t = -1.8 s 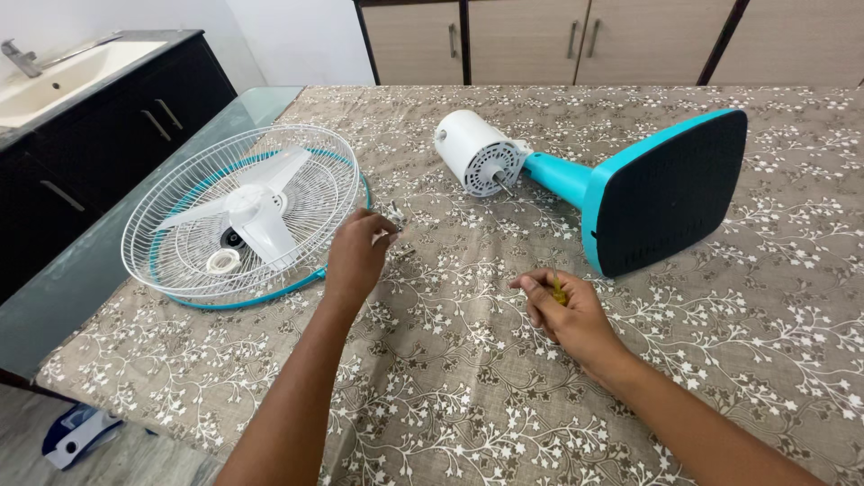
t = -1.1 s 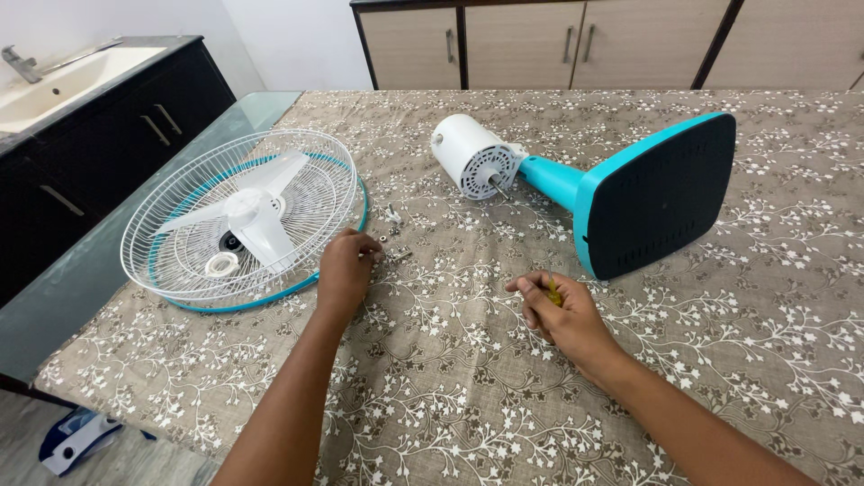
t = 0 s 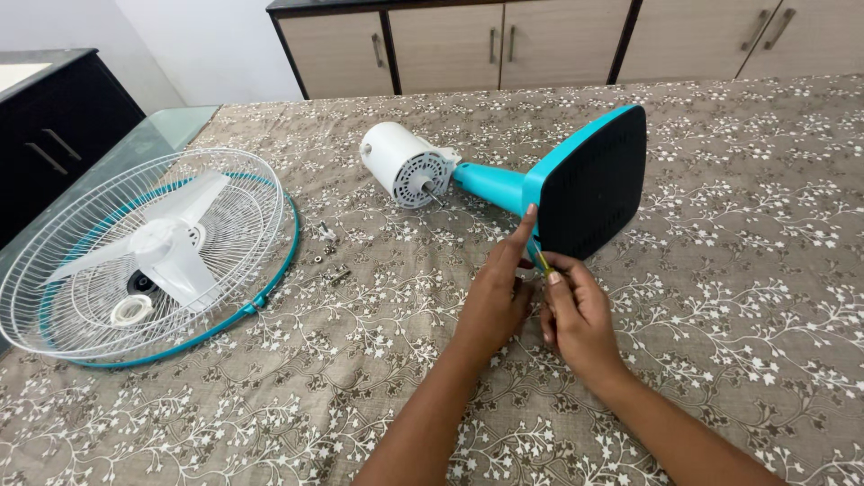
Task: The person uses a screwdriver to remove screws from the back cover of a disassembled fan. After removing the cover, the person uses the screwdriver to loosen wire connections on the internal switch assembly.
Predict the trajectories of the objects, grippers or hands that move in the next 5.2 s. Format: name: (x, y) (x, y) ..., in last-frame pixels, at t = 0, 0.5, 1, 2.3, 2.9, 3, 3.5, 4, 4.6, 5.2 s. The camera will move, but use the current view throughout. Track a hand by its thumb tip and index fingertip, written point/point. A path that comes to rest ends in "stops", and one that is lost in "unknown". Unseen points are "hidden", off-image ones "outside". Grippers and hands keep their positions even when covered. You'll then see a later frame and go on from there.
yellow-handled screwdriver: (545, 266) (557, 266) (576, 280) (686, 248) (664, 246) (626, 241) (590, 257) (571, 261) (561, 261) (559, 262)
teal fan stand with white motor: (535, 193) (544, 193) (567, 190) (588, 193) (531, 213) (528, 215) (515, 218) stops
black base cover plate: (593, 188) (601, 185) (615, 180) (686, 191) (738, 242) stops
white cylindrical capacitor: hidden hidden hidden (615, 186) (552, 218) (547, 221) (531, 227) stops
left hand: (527, 287)/(530, 209) (525, 286)/(540, 236) (525, 286)/(537, 239) (589, 210)/(602, 157) (481, 193)/(490, 149) (479, 206)/(451, 159) (464, 224)/(442, 206) (528, 245)/(513, 215) (521, 243)/(511, 221) (521, 244)/(511, 227)
right hand: (549, 275)/(534, 262) (560, 282)/(549, 265) (575, 267)/(565, 280) (678, 244)/(656, 279) (683, 236)/(641, 222) (635, 248)/(606, 231) (577, 259)/(576, 241) (571, 270)/(563, 243) (556, 274)/(555, 243) (554, 271)/(552, 242)

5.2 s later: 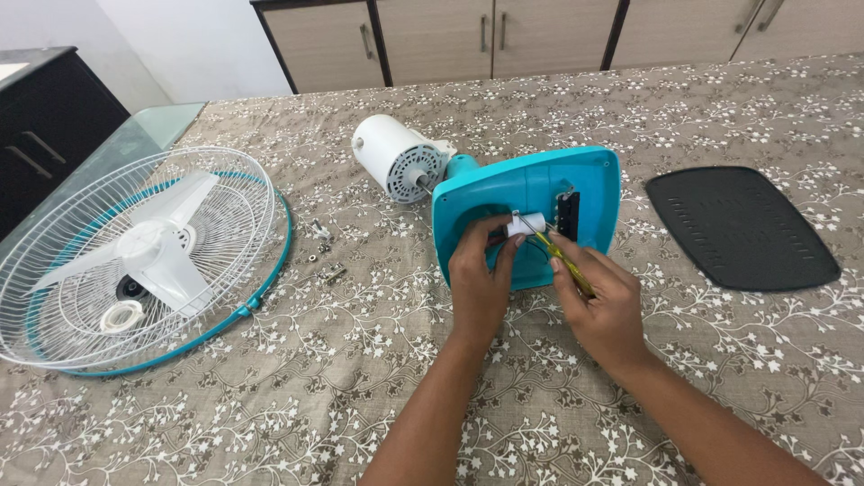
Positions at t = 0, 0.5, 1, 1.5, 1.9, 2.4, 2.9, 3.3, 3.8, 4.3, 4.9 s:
yellow-handled screwdriver: (558, 255) (557, 258) (537, 231) (530, 222) (536, 215) (542, 225) (530, 211) (531, 213) (532, 216) (540, 216) (545, 221)
right hand: (553, 264)/(550, 235) (551, 266)/(546, 233) (537, 243)/(552, 246) (556, 249)/(538, 220) (535, 226)/(553, 224) (535, 231)/(556, 231) (545, 234)/(542, 214) (542, 234)/(542, 212) (532, 234)/(546, 219) (539, 229)/(565, 241) (536, 232)/(556, 223)

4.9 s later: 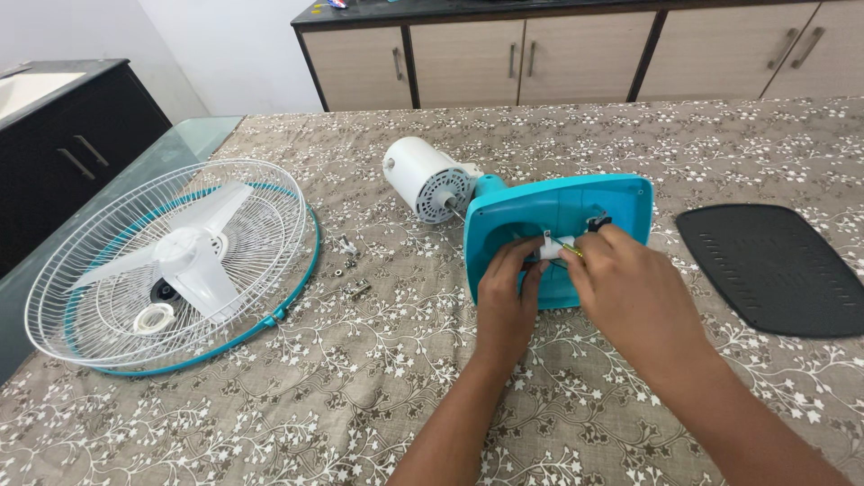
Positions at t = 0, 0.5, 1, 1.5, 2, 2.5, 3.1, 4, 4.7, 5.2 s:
yellow-handled screwdriver: (574, 250) (568, 245) (572, 250) (588, 258) (577, 253) (585, 243) (572, 266) (600, 297) (612, 299) (612, 316)
white cylindrical capacitor: (555, 248) (554, 250) (554, 252) (552, 253) (551, 254) (548, 259) (540, 266) (555, 279) (564, 265) (581, 270)
small silver screw: hidden hidden hidden hidden hidden hidden hidden (554, 281) (558, 284) (582, 281)
left hand: (543, 263)/(540, 241) (543, 262)/(540, 239) (543, 265)/(540, 241) (540, 265)/(539, 241) (540, 263)/(537, 241) (540, 266)/(537, 242) (539, 268)/(537, 244) (552, 281)/(552, 268) (557, 284)/(555, 276) (576, 291)/(583, 282)
right hand: (565, 260)/(584, 252) (567, 258)/(585, 255) (569, 261)/(586, 258) (575, 260)/(593, 266) (586, 263)/(580, 247) (560, 261)/(576, 242) (548, 255)/(556, 246) (564, 286)/(557, 287) (567, 287)/(573, 266) (588, 304)/(586, 278)

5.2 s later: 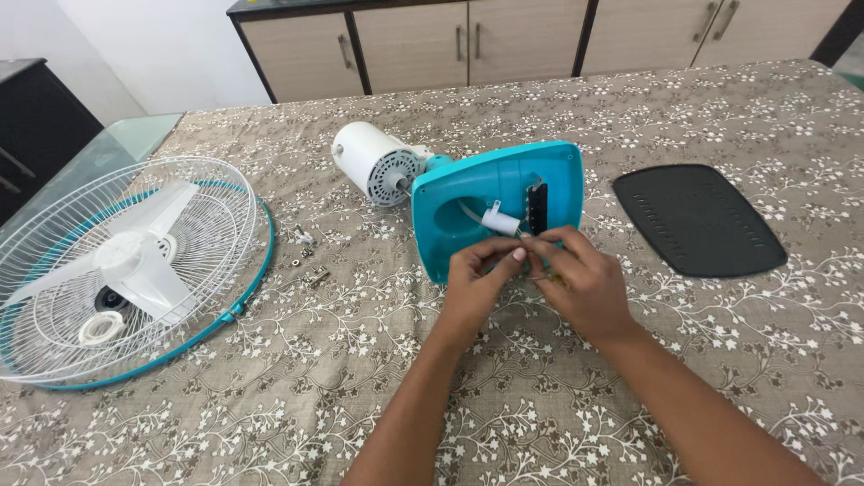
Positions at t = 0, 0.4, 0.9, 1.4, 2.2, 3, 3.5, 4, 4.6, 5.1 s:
yellow-handled screwdriver: (553, 274) (703, 222) (728, 207) (567, 260) (586, 252) (584, 255) (564, 251) (575, 248) (593, 254) (588, 254)
small silver screw: (522, 243) (667, 223) (675, 220) stops
left hand: (520, 254)/(527, 246) (551, 277)/(554, 264) (544, 272)/(545, 256) (527, 270)/(518, 243) (545, 241)/(538, 233) (549, 248)/(544, 232) (548, 258)/(546, 231) (545, 253)/(542, 231) (541, 257)/(544, 233) (540, 250)/(545, 233)
right hand: (531, 265)/(528, 241) (666, 224)/(674, 216) (695, 212)/(701, 204) (569, 278)/(555, 250) (577, 255)/(572, 242) (575, 260)/(570, 239) (577, 264)/(558, 238) (588, 256)/(583, 248) (583, 256)/(583, 245) (581, 257)/(581, 250)

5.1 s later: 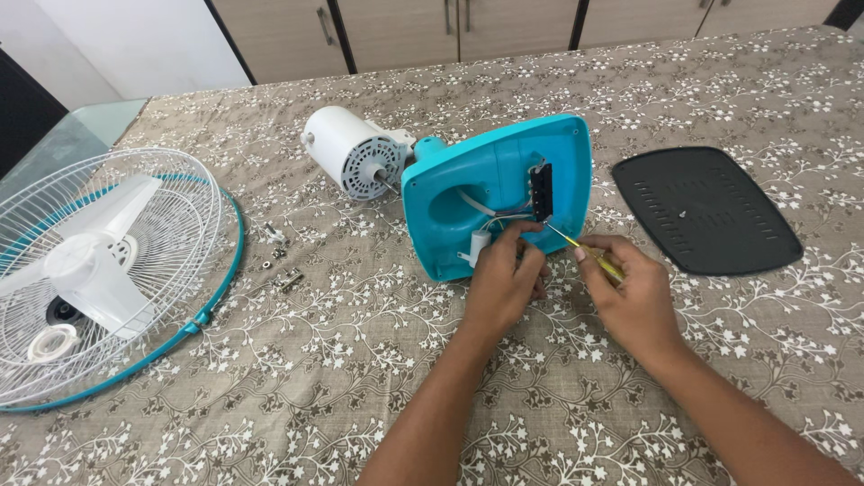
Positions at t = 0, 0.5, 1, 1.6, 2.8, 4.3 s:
yellow-handled screwdriver: (589, 254) (572, 244) (567, 236) (576, 246) stops
left hand: (536, 250)/(541, 231) (548, 264)/(540, 227) stops
right hand: (581, 257)/(580, 248) (576, 258)/(578, 241) (577, 259)/(573, 233) (572, 253)/(582, 231) (573, 256)/(574, 240) (576, 251)/(582, 241)

